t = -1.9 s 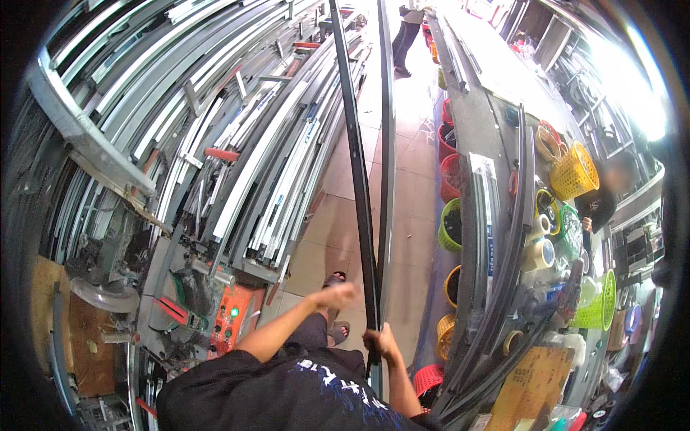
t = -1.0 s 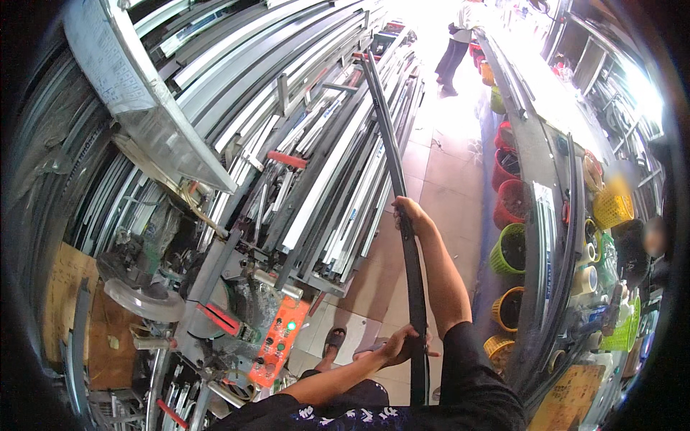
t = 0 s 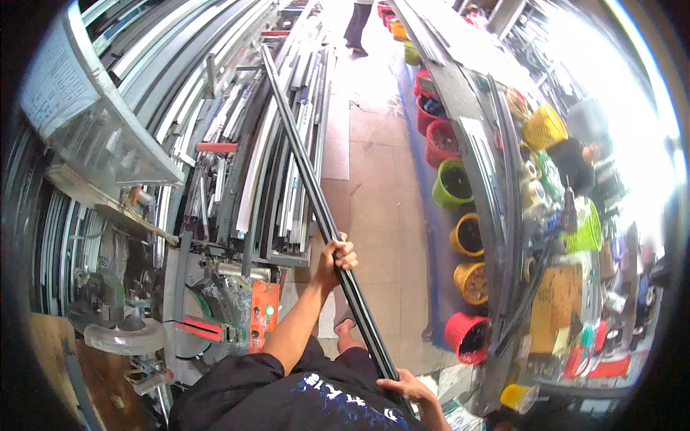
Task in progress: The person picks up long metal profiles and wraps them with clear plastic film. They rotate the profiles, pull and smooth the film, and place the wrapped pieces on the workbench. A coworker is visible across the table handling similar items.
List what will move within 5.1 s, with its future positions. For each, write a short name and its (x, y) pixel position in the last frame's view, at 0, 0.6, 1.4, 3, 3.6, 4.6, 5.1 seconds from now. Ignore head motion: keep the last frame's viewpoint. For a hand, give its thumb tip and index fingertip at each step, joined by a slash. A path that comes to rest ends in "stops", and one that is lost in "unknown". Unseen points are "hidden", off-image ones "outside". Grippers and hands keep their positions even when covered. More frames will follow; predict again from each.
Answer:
pair of long dark metal profiles: (327, 226) (305, 386) (194, 291) (182, 305) stops
short dark grey profile offcut: hidden (173, 285) (173, 285) (206, 282) (251, 288) (265, 196) (274, 166)
left hand: (341, 241)/(340, 242) (317, 328)/(319, 330) (205, 334)/(191, 328) (204, 298)/(224, 299) (242, 301)/(266, 307) (268, 215)/(257, 202) (272, 201)/(263, 188)
right hand: (376, 378)/(379, 380) (317, 364)/(315, 361) (389, 383)/(387, 388) (377, 367)/(375, 370) (374, 365)/(374, 368) (374, 389)/(370, 392) (368, 389)/(363, 392)

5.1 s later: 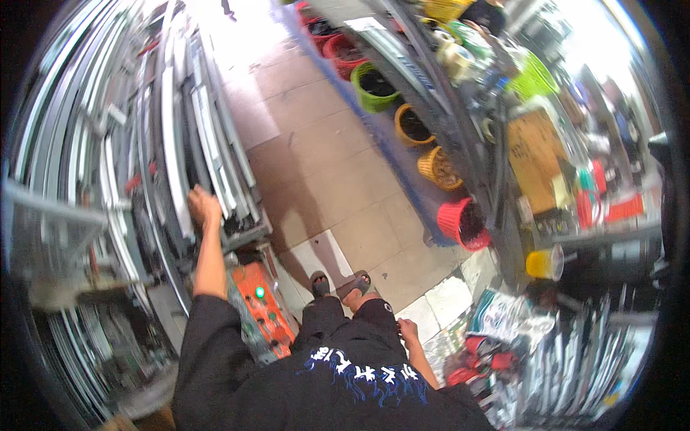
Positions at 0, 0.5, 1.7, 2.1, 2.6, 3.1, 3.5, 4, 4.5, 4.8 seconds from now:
long black metal profile: (450, 106) (450, 106) (421, 26) (420, 27) (418, 27) (424, 25) (357, 119) stops
bundle of short dark grey metal profiles: hidden hidden (435, 87) (436, 93) (434, 89) (428, 73) (424, 51) (412, 28) (408, 28) (405, 28)
left hand: (210, 194)/(197, 187) (278, 224)/(278, 222) (404, 61)/(418, 55) (406, 58)/(414, 57) (397, 56)/(404, 56) (400, 56)/(402, 53) (424, 46)/(424, 51) (397, 9)/(398, 20) (362, 1)/(367, 9) (365, 3)/(369, 10)
right hand: (397, 318)/(395, 323) (382, 289)/(383, 295) (434, 88)/(439, 93) (431, 90)/(436, 96) (432, 89)/(437, 95) (436, 88)/(445, 96) (429, 73)/(437, 81) (413, 50)/(428, 46) (405, 41)/(418, 35) (402, 40)/(414, 33)

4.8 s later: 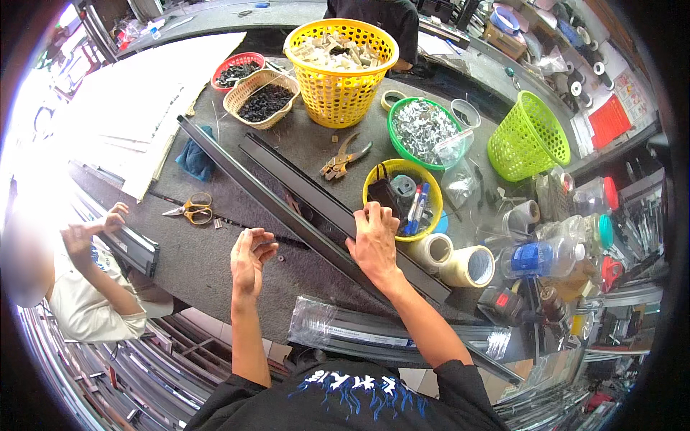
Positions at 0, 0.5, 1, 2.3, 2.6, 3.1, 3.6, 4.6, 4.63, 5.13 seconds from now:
bundle of short dark grey metal profiles: (334, 210) (329, 205) (327, 199) (320, 263) (336, 272) (368, 289) (309, 285) (312, 320) (311, 318) (321, 316)
left hand: (244, 232)/(260, 231) (245, 223)/(262, 226) (242, 223)/(259, 225) (337, 252)/(324, 229) (367, 283)/(330, 249) (399, 314)/(375, 289) (228, 179)/(235, 176) (204, 236)/(215, 232) (207, 237)/(217, 234) (224, 243)/(223, 255)
right hand: (350, 241)/(357, 217) (345, 233)/(355, 210) (346, 229)/(359, 208) (377, 358)/(387, 339) (376, 364)/(385, 344) (377, 371)/(388, 347) (386, 357)/(382, 353) (371, 371)/(379, 350) (371, 371)/(380, 349) (381, 365)/(392, 345)

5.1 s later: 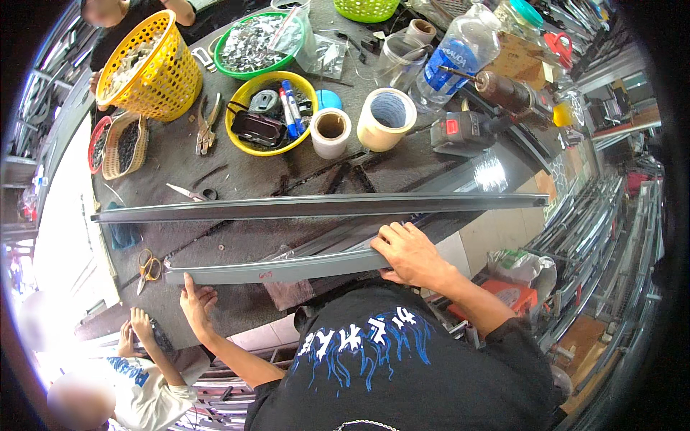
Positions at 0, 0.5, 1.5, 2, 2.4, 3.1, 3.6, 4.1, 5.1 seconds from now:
bundle of short dark grey metal profiles: (296, 268) (300, 264) (281, 280) (281, 280) (281, 280) (281, 280) (281, 280) (281, 280) (363, 249)
roll of clear plastic film: (330, 133) (330, 133) (319, 205) (310, 237) (310, 236) (293, 265) (367, 258) (344, 234) (401, 216)
left hand: (184, 274)/(197, 283) (186, 282)/(211, 292) (296, 233)/(269, 196) (282, 253)/(267, 217) (268, 233)/(264, 232) (236, 245)/(234, 246) (376, 296)/(386, 291) (296, 212)/(299, 206) (354, 271)/(358, 226)
right hand: (385, 273)/(377, 248) (379, 263)/(369, 235) (342, 242)/(337, 217) (339, 269)/(331, 244) (331, 271)/(323, 247) (308, 315)/(298, 263) (398, 269)/(373, 252) (381, 267)/(395, 244) (421, 220)/(415, 192)

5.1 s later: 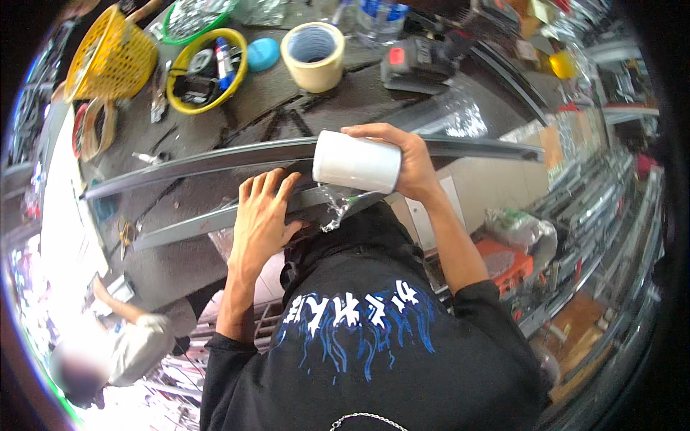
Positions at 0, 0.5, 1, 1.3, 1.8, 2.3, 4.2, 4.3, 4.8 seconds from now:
bundle of short dark grey metal profiles: (302, 199) (255, 208) (226, 221) (224, 222) (224, 239) (219, 237) (220, 225) (219, 224) (210, 239)
roll of clear plastic film: (357, 163) (280, 190) (213, 199) (215, 196) (205, 205) (232, 200) (200, 276) (199, 276) (194, 208)
left hand: (300, 224)/(296, 174) (211, 237)/(199, 206) (216, 245)/(209, 211) (228, 235)/(214, 215) (215, 256)/(193, 232) (210, 252)/(188, 234) (220, 240)/(204, 225) (221, 242)/(205, 226) (226, 255)/(198, 228)
right hand: (361, 166)/(352, 133) (284, 202)/(260, 162) (217, 204)/(201, 179) (219, 200)/(205, 176) (223, 197)/(197, 181) (257, 190)/(233, 183) (213, 295)/(215, 269) (211, 295)/(213, 268) (198, 202)/(209, 199)

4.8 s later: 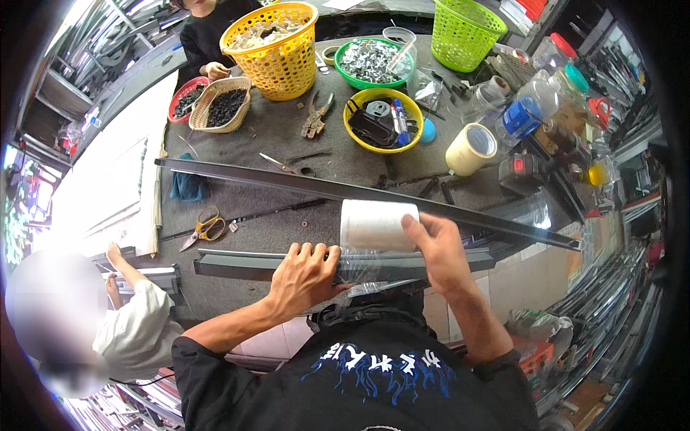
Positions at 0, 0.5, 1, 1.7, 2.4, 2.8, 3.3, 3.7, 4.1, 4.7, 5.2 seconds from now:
bundle of short dark grey metal profiles: (350, 265) (363, 283) (350, 254) (361, 238) (318, 201) (322, 215) (352, 251) (367, 287) (359, 278) (332, 259) (318, 246)
roll of clear plastic film: (379, 225) (362, 237) (326, 220) (335, 217) (321, 250) (334, 288) (333, 303) (320, 270) (329, 246) (298, 227) (288, 230)
left hand: (348, 286)/(328, 252) (334, 305)/(350, 255) (321, 276)/(321, 228) (331, 262)/(317, 202) (294, 237)/(275, 209) (297, 255)/(279, 234) (315, 306)/(311, 283) (322, 319)/(331, 291) (309, 312)/(312, 291) (282, 290)/(276, 288) (288, 285)/(279, 272)
right hand: (402, 219)/(390, 224) (373, 213)/(372, 231) (334, 205)/(353, 209) (378, 276)/(386, 278) (332, 245)/(347, 246) (345, 280)/(366, 282) (346, 300)/(370, 295) (335, 258)/(345, 264) (345, 229)/(348, 241) (314, 216)/(321, 223) (300, 216)/(311, 222)

